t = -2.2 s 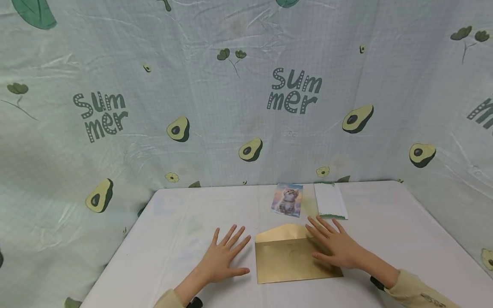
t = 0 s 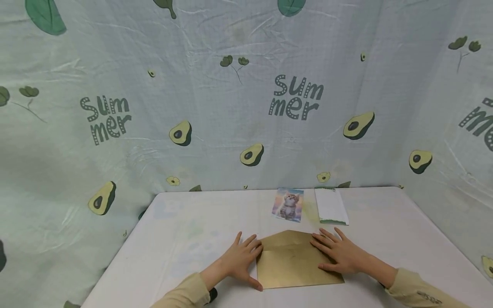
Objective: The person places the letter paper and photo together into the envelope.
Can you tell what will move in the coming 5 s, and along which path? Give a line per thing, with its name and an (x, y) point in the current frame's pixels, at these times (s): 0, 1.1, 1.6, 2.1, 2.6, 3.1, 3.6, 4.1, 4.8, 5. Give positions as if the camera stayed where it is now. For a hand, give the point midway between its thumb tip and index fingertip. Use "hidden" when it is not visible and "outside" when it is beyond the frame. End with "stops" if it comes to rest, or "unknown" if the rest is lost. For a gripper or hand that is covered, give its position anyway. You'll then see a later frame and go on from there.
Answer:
right hand: (310, 253) (311, 253) (310, 251) (306, 236) (301, 210) (296, 195) (291, 194) (292, 199) (299, 198) (300, 198)

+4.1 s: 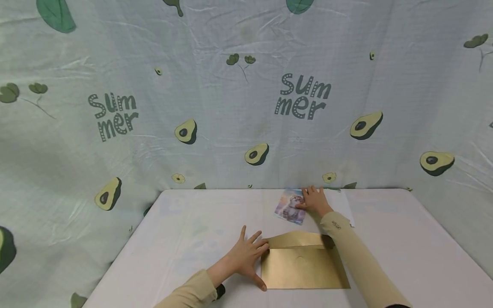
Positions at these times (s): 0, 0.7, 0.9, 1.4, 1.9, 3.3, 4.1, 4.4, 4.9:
cat photo: (292, 207) (299, 208) (300, 209) (301, 209) (309, 207) (308, 225) (301, 233) (299, 236) (297, 239)
right hand: (296, 199) (304, 199) (305, 198) (310, 194) (322, 195) (325, 213) (312, 222) (308, 224) (307, 223)

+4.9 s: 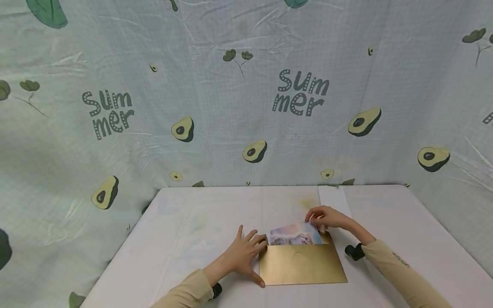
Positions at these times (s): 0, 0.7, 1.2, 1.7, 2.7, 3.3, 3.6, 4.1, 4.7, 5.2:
right hand: (305, 221) (311, 229) (312, 235) (312, 237) (311, 242) (311, 241) (313, 240) (313, 241) (321, 214) (327, 193)

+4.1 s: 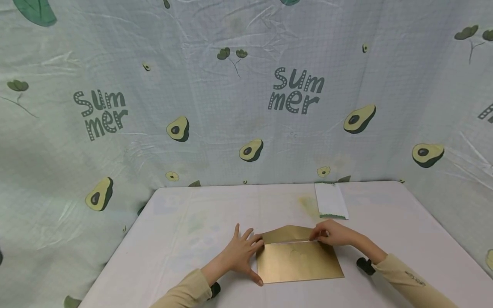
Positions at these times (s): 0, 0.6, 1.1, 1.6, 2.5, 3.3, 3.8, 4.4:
right hand: (310, 239) (318, 212) (323, 191) (324, 185) (321, 190) (323, 194) (323, 190) (328, 180)

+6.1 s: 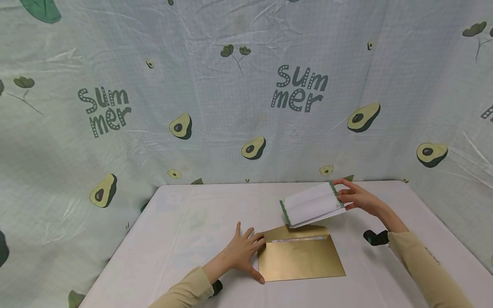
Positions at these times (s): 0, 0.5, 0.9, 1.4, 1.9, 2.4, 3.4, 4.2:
folded white letter paper with green edges: (312, 204) (312, 210) (319, 216) (317, 223) (308, 226) (300, 229) (294, 229) (295, 235)
right hand: (330, 190) (329, 195) (335, 199) (330, 207) (318, 211) (310, 212) (309, 214) (312, 229)

